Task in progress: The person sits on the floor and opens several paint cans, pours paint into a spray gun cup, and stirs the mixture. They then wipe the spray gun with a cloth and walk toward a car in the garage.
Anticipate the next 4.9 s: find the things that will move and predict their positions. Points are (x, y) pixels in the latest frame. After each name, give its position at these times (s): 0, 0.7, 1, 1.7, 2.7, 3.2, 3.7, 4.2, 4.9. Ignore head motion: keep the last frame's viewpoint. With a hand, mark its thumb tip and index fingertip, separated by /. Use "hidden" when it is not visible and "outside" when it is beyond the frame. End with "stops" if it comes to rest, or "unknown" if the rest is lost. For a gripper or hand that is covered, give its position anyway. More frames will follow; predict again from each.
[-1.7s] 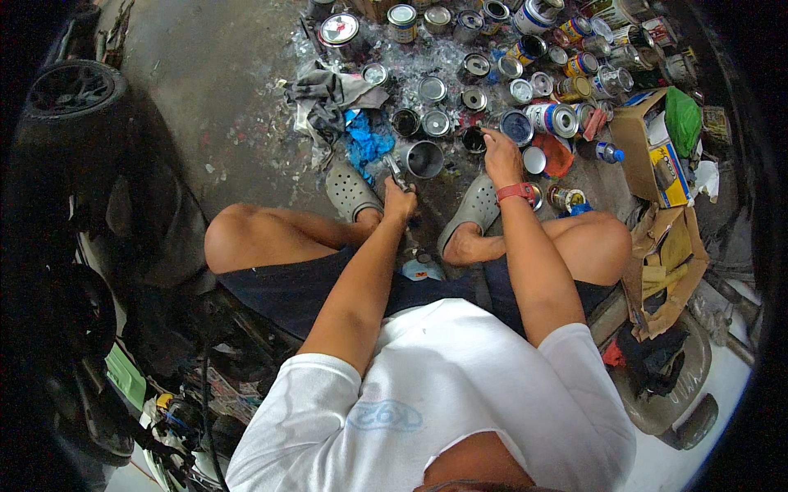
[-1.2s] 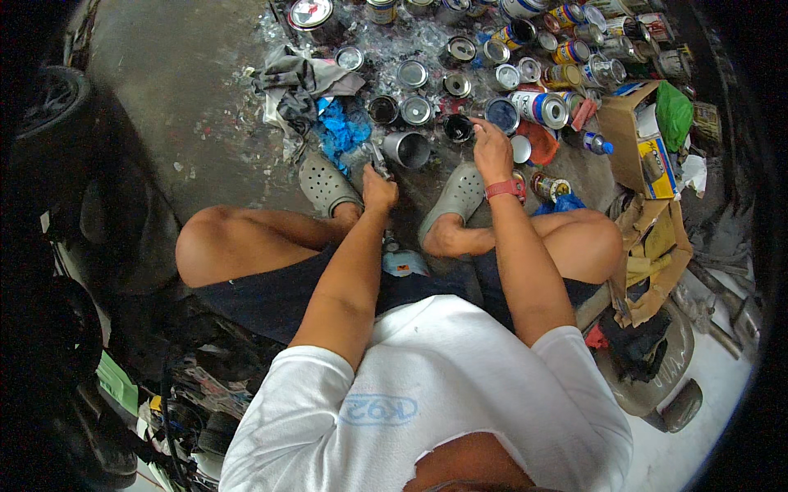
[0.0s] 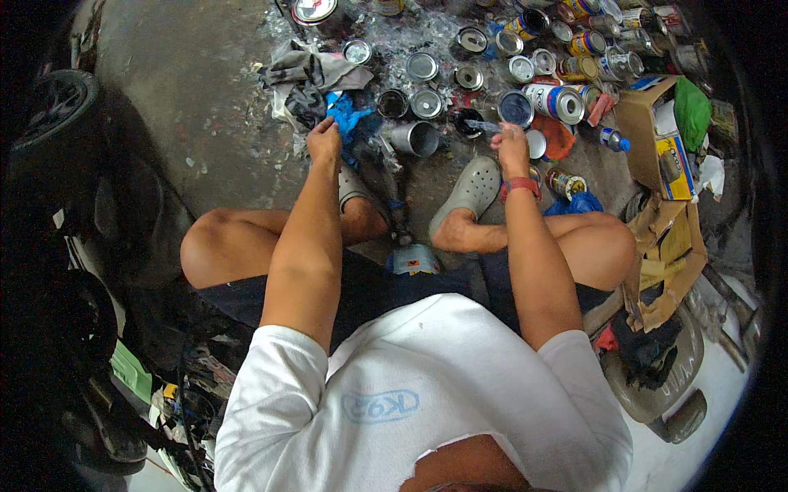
blue straining cloth: (343, 113) (332, 109) (339, 119) (358, 127) (316, 111) (313, 105) (379, 108) (407, 117) (417, 114)
left hand: (336, 123)/(330, 117) (313, 118)/(307, 106) (322, 135)/(312, 120) (346, 139)/(342, 136) (291, 96)/(303, 80) (302, 95)/(302, 68) (386, 135)/(376, 86) (419, 146)/(422, 108) (416, 140)/(426, 110)
right hand: (504, 123)/(501, 124) (495, 122)/(498, 140) (388, 126)/(394, 119) (379, 125)/(372, 117) (345, 77)/(350, 66) (360, 74)/(359, 67) (380, 117)/(398, 102) (433, 142)/(429, 136) (430, 141)/(436, 138)

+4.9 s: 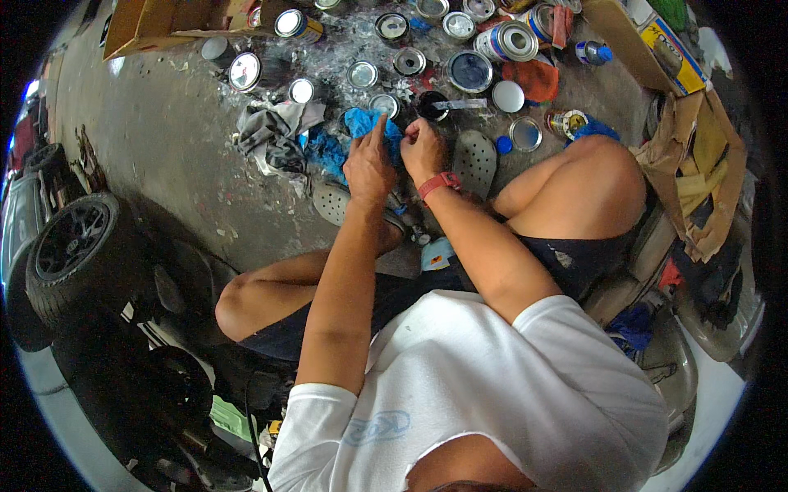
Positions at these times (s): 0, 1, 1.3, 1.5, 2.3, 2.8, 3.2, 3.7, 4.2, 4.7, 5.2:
spray gun with metal cup: (396, 197) (396, 197) (396, 197) (396, 197) (396, 197) (396, 197) (396, 197) (396, 197) (368, 182) (367, 176) (363, 177)
blue straining cloth: (369, 125) (380, 127) (377, 133) (374, 137) (371, 139) (371, 140) (372, 139) (372, 140) (369, 142) (365, 135) (360, 137)
flat stirring stick: (461, 105) (461, 105) (461, 105) (461, 105) (444, 104) (464, 103) (462, 103) (463, 97) (426, 100) (391, 107) (375, 115)
small can of black paint: (432, 106) (432, 106) (432, 106) (432, 106) (432, 106) (432, 106) (432, 106) (433, 107) (401, 132) (386, 159) (382, 164)
left hand: (385, 148)/(381, 116) (399, 159)/(395, 119) (397, 163)/(390, 125) (391, 168)/(387, 130) (387, 173)/(379, 158) (386, 174)/(379, 160) (386, 174)/(379, 161) (388, 177)/(380, 157) (387, 178)/(373, 158) (392, 173)/(373, 150) (390, 170)/(361, 143)
right hand: (406, 138)/(410, 133) (412, 144)/(410, 140) (403, 149)/(401, 142) (396, 151)/(397, 146) (442, 97)/(446, 104) (459, 96)/(457, 108) (449, 108)/(475, 111) (421, 120)/(448, 91) (407, 145)/(408, 96) (407, 166)/(385, 125) (406, 165)/(377, 129)

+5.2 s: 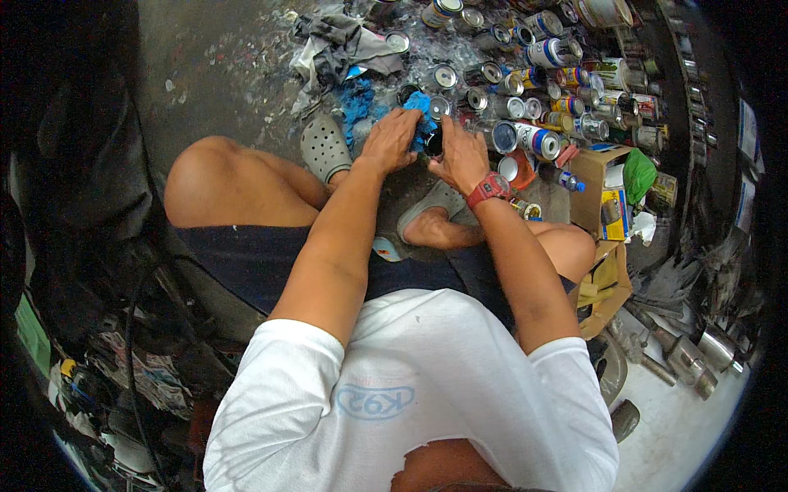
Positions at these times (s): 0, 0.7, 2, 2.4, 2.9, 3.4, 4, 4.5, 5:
spray gun with metal cup: (416, 139) (417, 134) (415, 135) (416, 135) (417, 135) (417, 135) (429, 137) (447, 130) (445, 132)
blue straining cloth: (420, 112) (421, 109) (422, 110) (422, 110) (422, 110) (420, 112) (404, 126) (395, 129) (396, 128)
flat stirring stick: (453, 109) (451, 103) (445, 98) (445, 98) (443, 100) (460, 111) (497, 151) (484, 134) (483, 139)
small can of black paint: (435, 143) (435, 141) (435, 140) (435, 138) (436, 139) (439, 140) (469, 146) (458, 134) (461, 135)
right hand: (436, 159)/(447, 118) (439, 162)/(445, 113) (441, 165)/(442, 114) (443, 160)/(442, 111) (445, 162)/(441, 112) (439, 161)/(447, 116) (453, 151)/(486, 140) (442, 139)/(475, 122) (440, 143)/(475, 132)

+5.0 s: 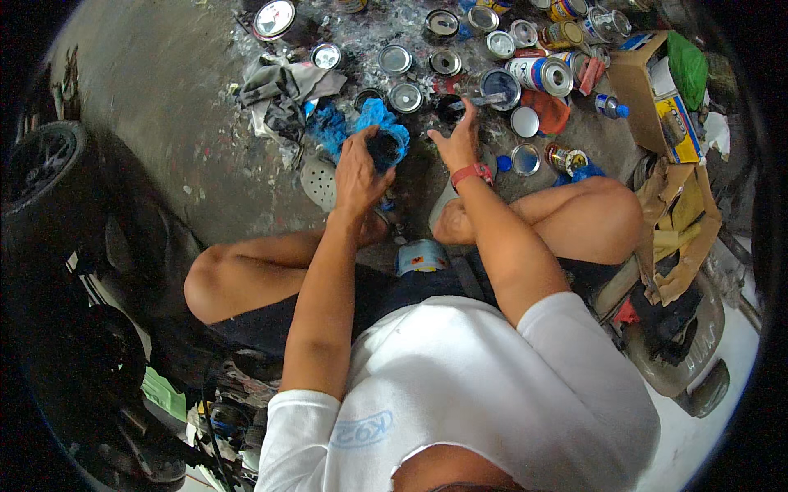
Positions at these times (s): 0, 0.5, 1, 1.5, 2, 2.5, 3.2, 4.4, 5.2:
spray gun with metal cup: (382, 156) (386, 153) (389, 146) (396, 142) (382, 162) (376, 141) (390, 128) (424, 115) (420, 115)
blue straining cloth: (383, 133) (387, 125) (387, 131) (388, 135) (294, 103) stops
flat stirring stick: (481, 101) (481, 101) (481, 101) (481, 101) (481, 101) (482, 95) (512, 107) (436, 163) (430, 171)
left hand: (390, 168)/(373, 127) (394, 167)/(374, 123) (395, 184)/(367, 168) (397, 173)/(381, 167) (393, 174)/(381, 164) (380, 182)/(372, 171) (395, 175)/(391, 173) (413, 170)/(403, 159) (411, 170)/(400, 159)
right hand: (435, 126)/(465, 97) (407, 129)/(409, 131) (409, 126)/(413, 128) (400, 127)/(407, 127) (294, 103)/(306, 96) (498, 94)/(518, 102) (537, 97)/(534, 96) (451, 170)/(449, 159) (449, 170)/(445, 157)

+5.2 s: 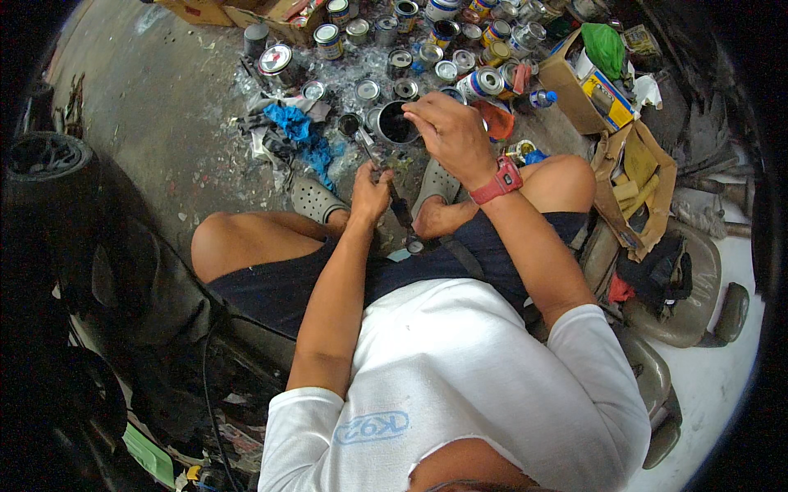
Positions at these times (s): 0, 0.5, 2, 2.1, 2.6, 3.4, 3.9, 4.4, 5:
spray gun with metal cup: (392, 128) (387, 129) (307, 54) (324, 57) (336, 61) hidden hidden hidden hidden
flat stirring stick: (403, 117) (409, 120) (439, 119) (439, 119) (439, 119) hidden hidden hidden hidden
left hand: (388, 172)/(378, 168) (387, 173)/(375, 171) (327, 99)/(327, 103) (339, 99)/(338, 102) (330, 87)/(328, 93) unknown
right hand: (415, 117)/(411, 111) (410, 124)/(408, 116) (463, 141)/(490, 120) (461, 146)/(487, 122) (466, 136)/(494, 133) unknown

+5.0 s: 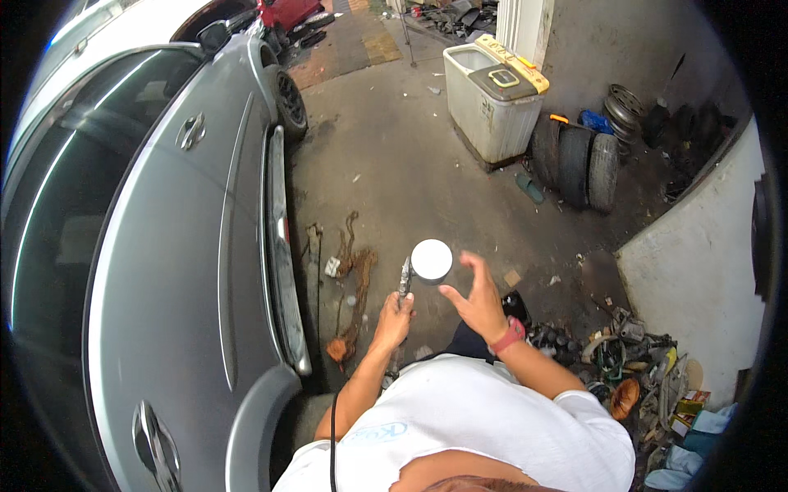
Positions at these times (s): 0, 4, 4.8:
spray gun with metal cup: (420, 271) (373, 7) outside
round white cup lid: (431, 258) (374, 6) outside
left hand: (410, 294)/(407, 297) outside outside
right hand: (438, 297)/(455, 259) (365, 10)/(371, 10) outside

